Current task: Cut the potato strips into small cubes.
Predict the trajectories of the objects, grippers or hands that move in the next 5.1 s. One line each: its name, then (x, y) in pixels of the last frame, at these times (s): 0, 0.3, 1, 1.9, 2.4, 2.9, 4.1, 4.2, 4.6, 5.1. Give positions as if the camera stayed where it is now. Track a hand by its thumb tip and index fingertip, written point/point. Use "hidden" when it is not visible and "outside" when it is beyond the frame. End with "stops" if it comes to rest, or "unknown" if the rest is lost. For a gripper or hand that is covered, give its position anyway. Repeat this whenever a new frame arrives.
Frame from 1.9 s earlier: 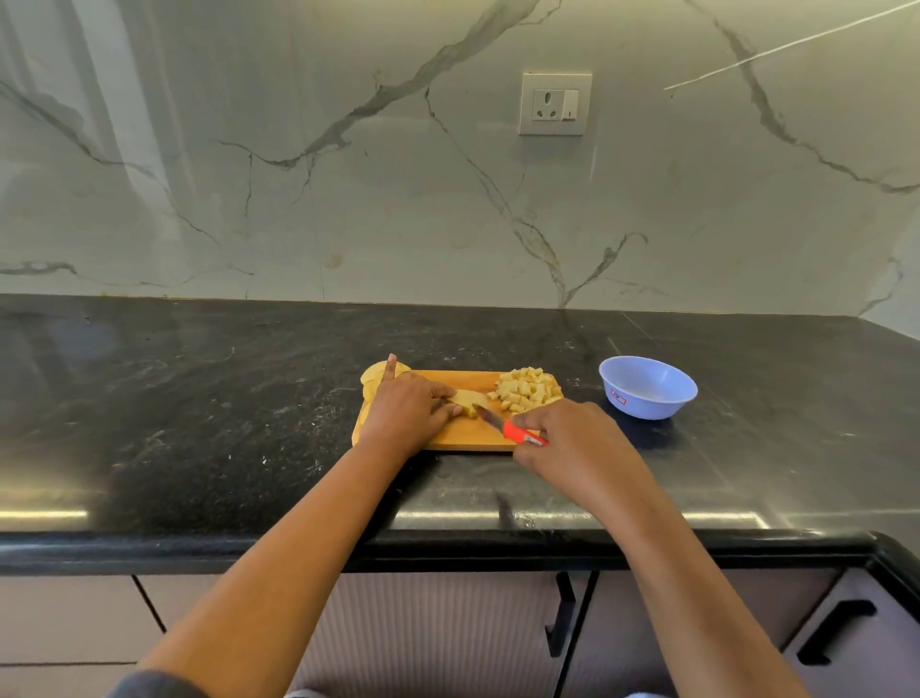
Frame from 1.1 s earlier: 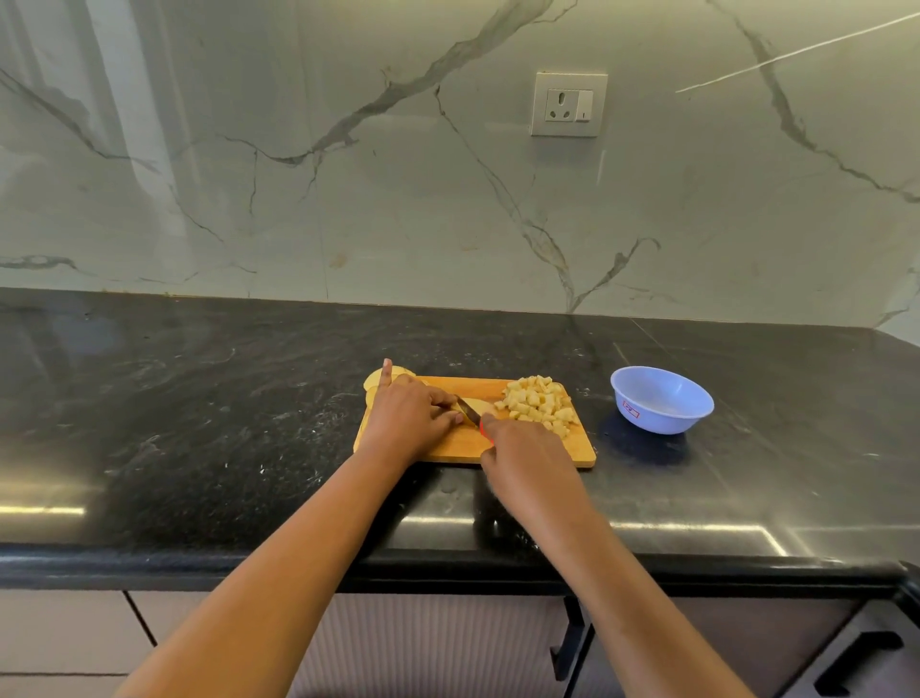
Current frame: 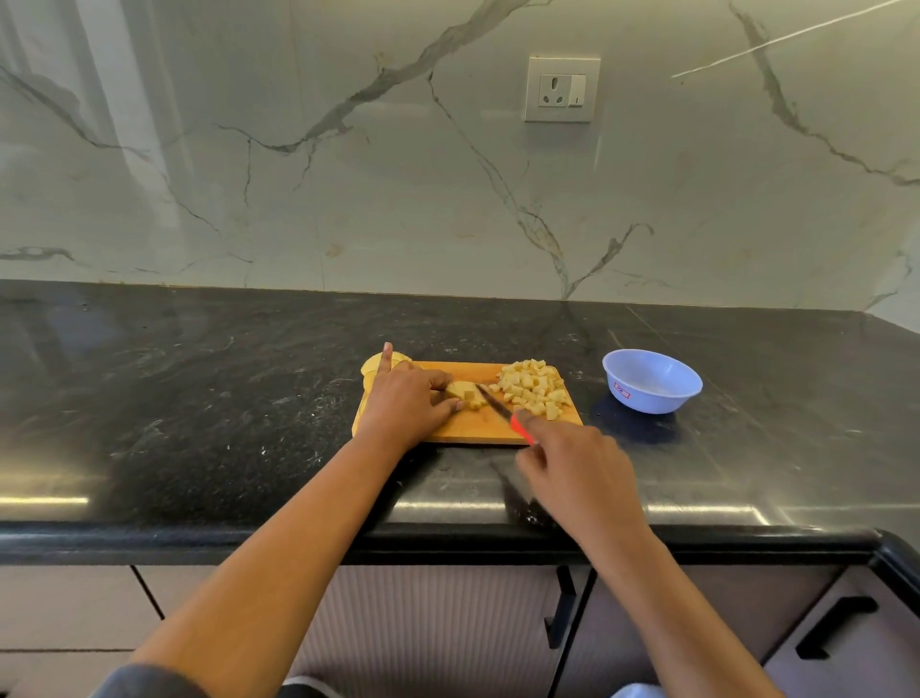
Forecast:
small knife with red handle: (513, 420) (565, 379) (565, 376) (593, 375) (579, 390) (588, 386) stops
pile of diced potato: (532, 387) (532, 387) (529, 385) (539, 385) (552, 383) (531, 382) stops
potato slice cut into strips: (464, 393) (471, 391) (483, 389) hidden hidden hidden hidden hidden hidden hidden
left hand: (466, 390)/(451, 370) (484, 400)/(466, 361) (482, 365)/(496, 354) (514, 340)/(513, 368) (520, 330)/(525, 372) (513, 299)/(527, 333) (531, 323)/(542, 358) (527, 317)/(544, 360) (512, 297)/(539, 336) (518, 327)/(528, 358)
right hand: (520, 431)/(508, 384) (575, 394)/(566, 363) (575, 390)/(570, 360) (606, 390)/(589, 373) (589, 391)/(583, 367) (602, 392)/(591, 384) (599, 386)/(593, 372) (598, 385)/(591, 376) (602, 387)/(590, 380) (599, 388)/(595, 370)

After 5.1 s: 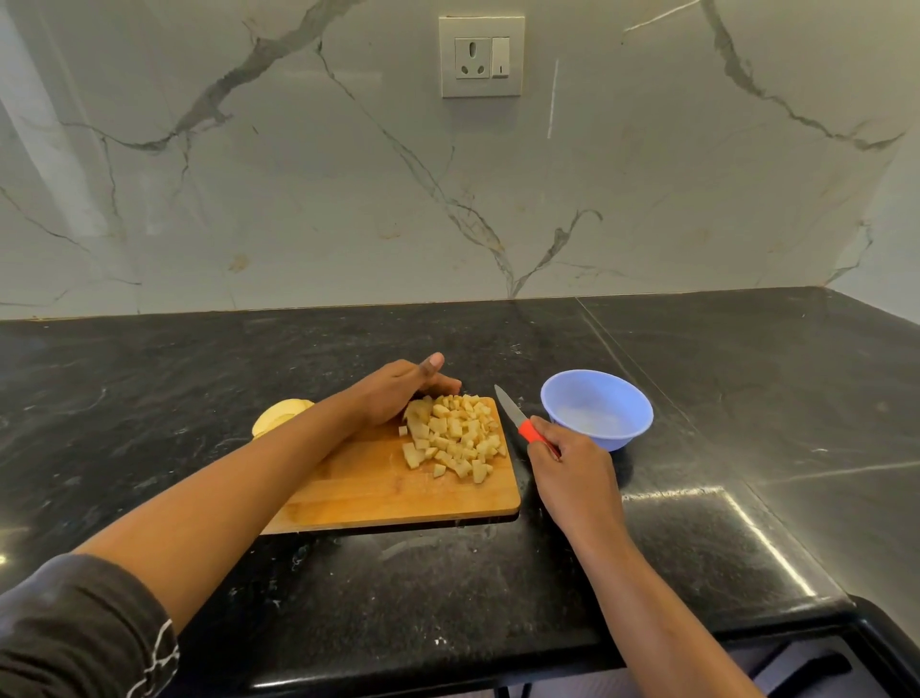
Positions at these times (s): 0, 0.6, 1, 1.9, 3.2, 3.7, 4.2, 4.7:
left hand: (441, 358)/(460, 388) (411, 399)/(442, 391) (423, 388)/(456, 372) (462, 359)/(483, 392) (430, 392)/(459, 399) (442, 399)/(447, 400) (440, 385)/(448, 385) (444, 379)/(463, 375)

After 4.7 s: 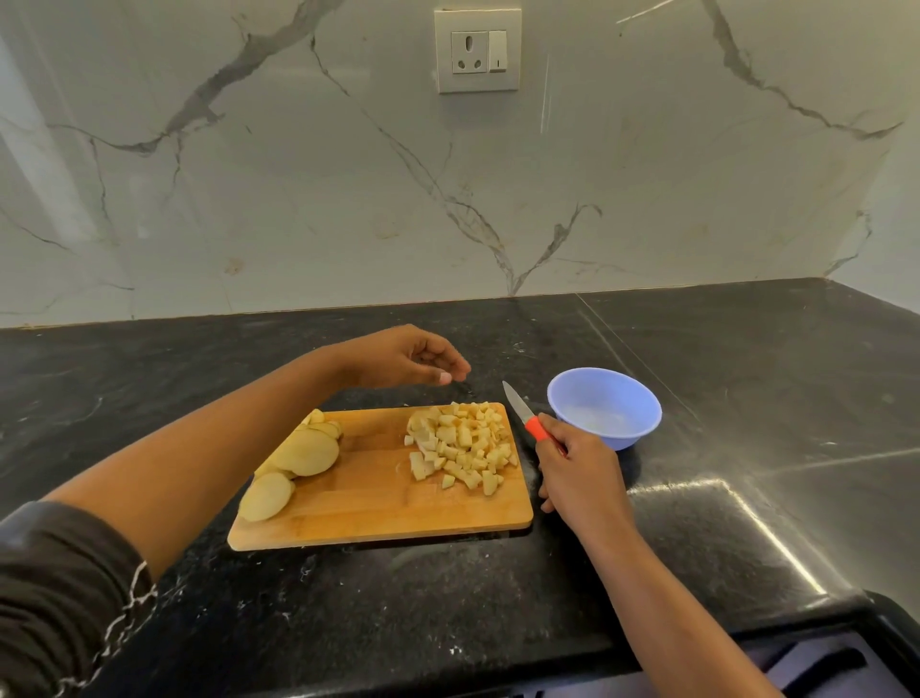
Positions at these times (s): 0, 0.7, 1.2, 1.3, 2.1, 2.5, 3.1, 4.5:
small knife with red handle: (532, 422) (531, 424) (533, 429) (530, 428) (527, 402) (442, 405) (434, 419) (421, 482)
pile of diced potato: (461, 445) (465, 443) (477, 450) (479, 446) (444, 433) stops
small round potato slice: (267, 495) (267, 495) (267, 495) (267, 495) (267, 495) (267, 495) (265, 494) (375, 460)
left hand: (449, 381)/(468, 376) (461, 375)/(477, 386) (451, 389)/(465, 432) (452, 389)/(439, 401) (438, 383)/(418, 362) (270, 453)/(253, 435) (282, 499)/(257, 464) (378, 459)/(369, 446)
right hand: (540, 431)/(538, 405) (543, 432)/(536, 407) (544, 441)/(537, 426) (543, 440)/(532, 435) (542, 430)/(535, 398) (459, 438)/(458, 394) (447, 453)/(444, 408) (437, 489)/(424, 439)

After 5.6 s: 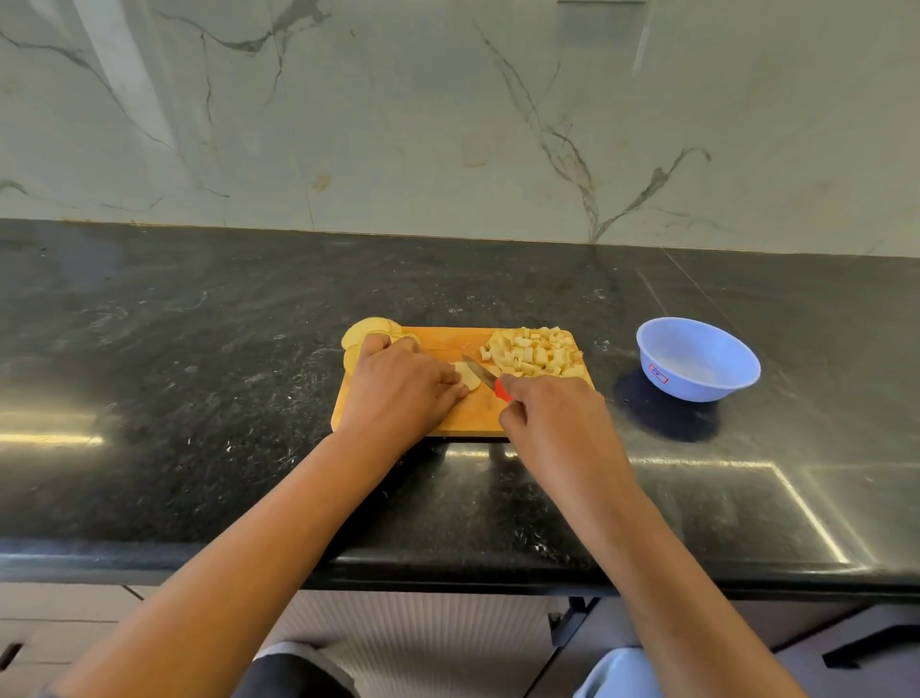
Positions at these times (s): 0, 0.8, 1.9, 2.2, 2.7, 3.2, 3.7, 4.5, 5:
small knife with red handle: (497, 384) (499, 389) (482, 393) (478, 406) (548, 439) (543, 419) (509, 399) (508, 426) (473, 397)
left hand: (471, 373)/(454, 368) (468, 372)/(458, 366) (460, 368)/(451, 357) (460, 369)/(451, 360) (458, 386)/(493, 365) (469, 386)/(469, 362) (458, 375)/(453, 361) stops
right hand: (513, 384)/(493, 371) (509, 385)/(487, 361) (491, 388)/(473, 360) (484, 411)/(472, 364) (565, 448)/(535, 397) (557, 424)/(531, 373) (524, 401)/(502, 356) (517, 418)/(499, 365) (477, 401)/(468, 370)

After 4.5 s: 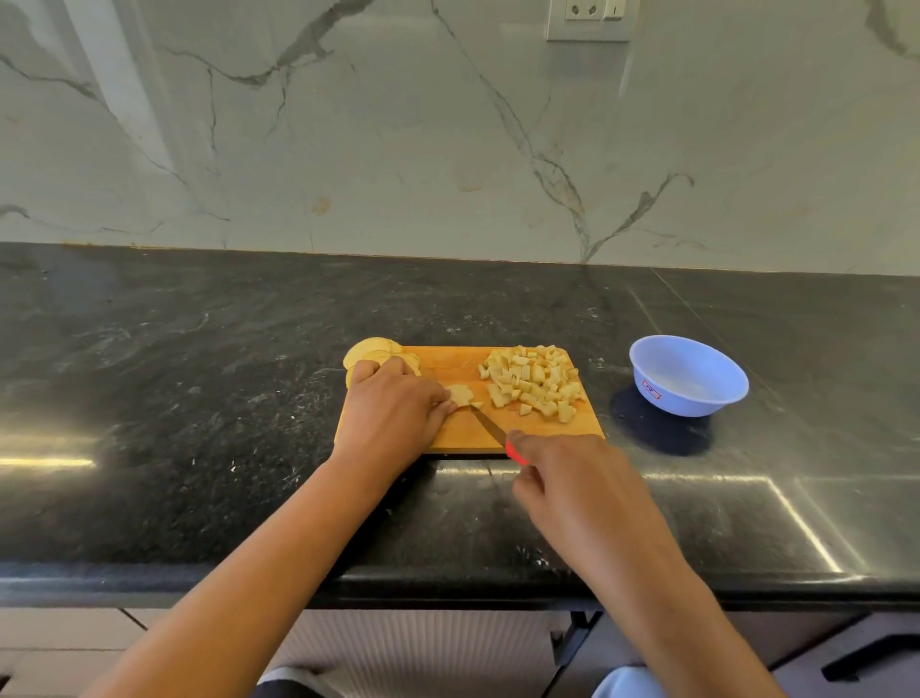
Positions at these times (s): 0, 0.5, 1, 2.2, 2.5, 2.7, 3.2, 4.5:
small knife with red handle: (509, 443) (473, 415) (497, 436) (545, 390) (548, 388) (549, 389) (559, 386) (559, 387)
small round potato slice: (459, 394) (459, 394) (459, 394) (460, 397) (473, 384) (473, 378) hidden hidden
left hand: (456, 391)/(447, 387) (452, 391)/(447, 384) (442, 392)/(437, 373) (459, 396)/(456, 378) (463, 355)/(471, 359) (470, 344)/(483, 342) (439, 372)/(437, 358) (481, 353)/(477, 348)
right hand: (517, 435)/(498, 384) (478, 418)/(468, 388) (506, 438)/(491, 385) (558, 415)/(546, 372) (559, 412)/(549, 372) (558, 410)/(551, 368) (569, 409)/(561, 366) (569, 409)/(566, 364)

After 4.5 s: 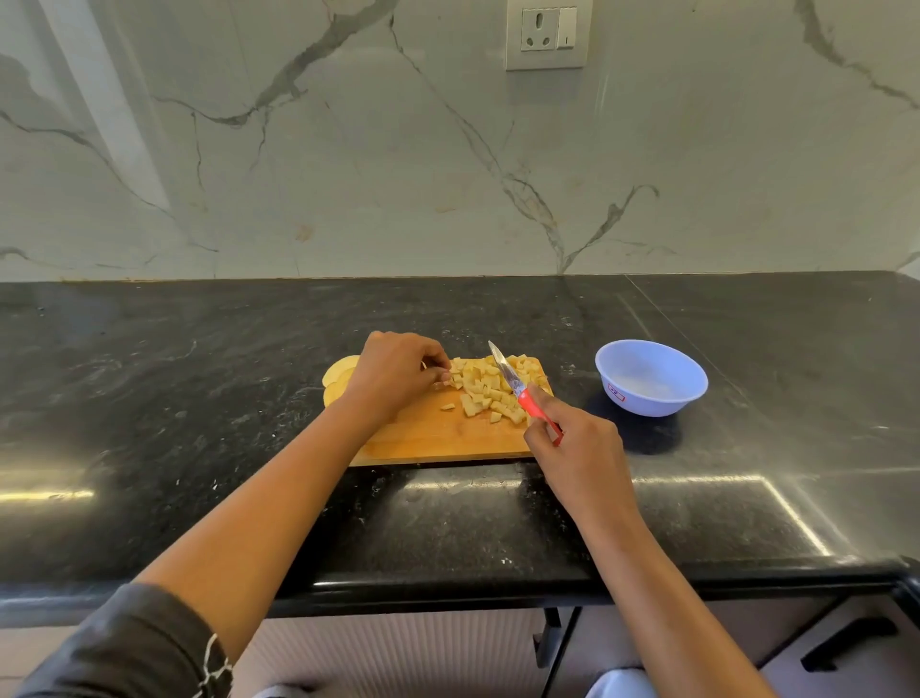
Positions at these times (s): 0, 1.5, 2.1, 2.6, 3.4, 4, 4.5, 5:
small knife with red handle: (522, 393) (525, 391) (527, 390) (502, 401) (496, 405) (494, 407) (492, 411) (476, 426)
small round potato slice: (351, 426) (351, 426) (351, 426) (350, 422) (347, 414) (363, 399) (434, 414) (436, 414)
left hand: (453, 365)/(450, 361) (451, 350)/(455, 335) (441, 349)/(452, 336) (354, 412)/(338, 382) (356, 421)/(354, 402) (364, 394)/(359, 383) (425, 398)/(423, 383) (438, 415)/(433, 397)
right hand: (532, 413)/(528, 371) (534, 412)/(528, 372) (537, 411)/(531, 371) (514, 423)/(501, 380) (509, 428)/(497, 386) (507, 432)/(496, 388) (507, 434)/(491, 388) (497, 430)/(473, 400)

